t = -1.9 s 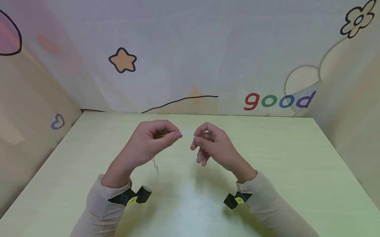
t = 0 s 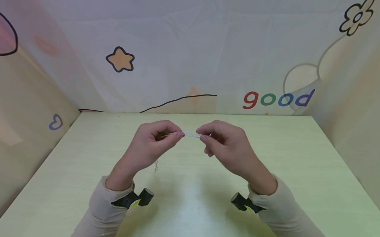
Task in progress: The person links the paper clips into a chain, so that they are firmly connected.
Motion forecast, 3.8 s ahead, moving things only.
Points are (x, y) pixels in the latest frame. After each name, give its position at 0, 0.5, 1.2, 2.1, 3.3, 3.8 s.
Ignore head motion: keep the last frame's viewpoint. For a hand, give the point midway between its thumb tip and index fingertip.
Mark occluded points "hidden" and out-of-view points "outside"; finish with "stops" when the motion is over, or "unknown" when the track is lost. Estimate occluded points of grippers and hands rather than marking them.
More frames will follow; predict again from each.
chain of white and yellow paper clips: (163, 138) (181, 139) (195, 133) (228, 123) (228, 145) (209, 152)
single white paper clip: (197, 136) (217, 126) (250, 108) (308, 88) (286, 105) (245, 116)
left hand: (185, 136) (187, 142) (187, 140) (187, 139) (176, 128) (178, 128)
right hand: (201, 136) (220, 127) (252, 109) (306, 90) (287, 105) (248, 115)

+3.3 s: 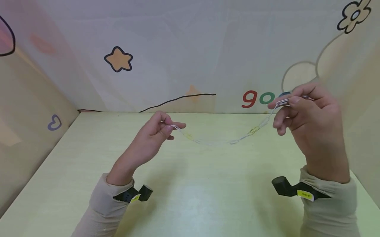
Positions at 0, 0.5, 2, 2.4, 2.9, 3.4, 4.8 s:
chain of white and yellow paper clips: (226, 144) (207, 151) (205, 152) (203, 151) (196, 148) (197, 147) (200, 162)
single white paper clip: (283, 103) (243, 114) (242, 116) (213, 131) (204, 134) hidden hidden
left hand: (175, 127) (176, 127) (177, 125) (191, 129) (191, 132) (193, 134) (196, 129)
right hand: (284, 103) (245, 113) (246, 114) (215, 125) (209, 131) (203, 131) (204, 133)

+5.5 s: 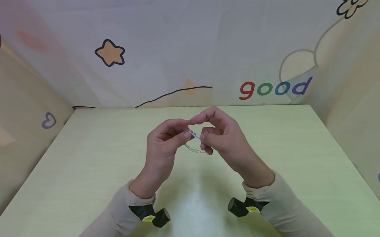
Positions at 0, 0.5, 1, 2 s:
chain of white and yellow paper clips: (196, 149) (193, 149) (196, 143) (200, 132)
left hand: (191, 128) (185, 128) (183, 127) (181, 124)
right hand: (200, 130) (206, 130) (206, 129) (216, 118)

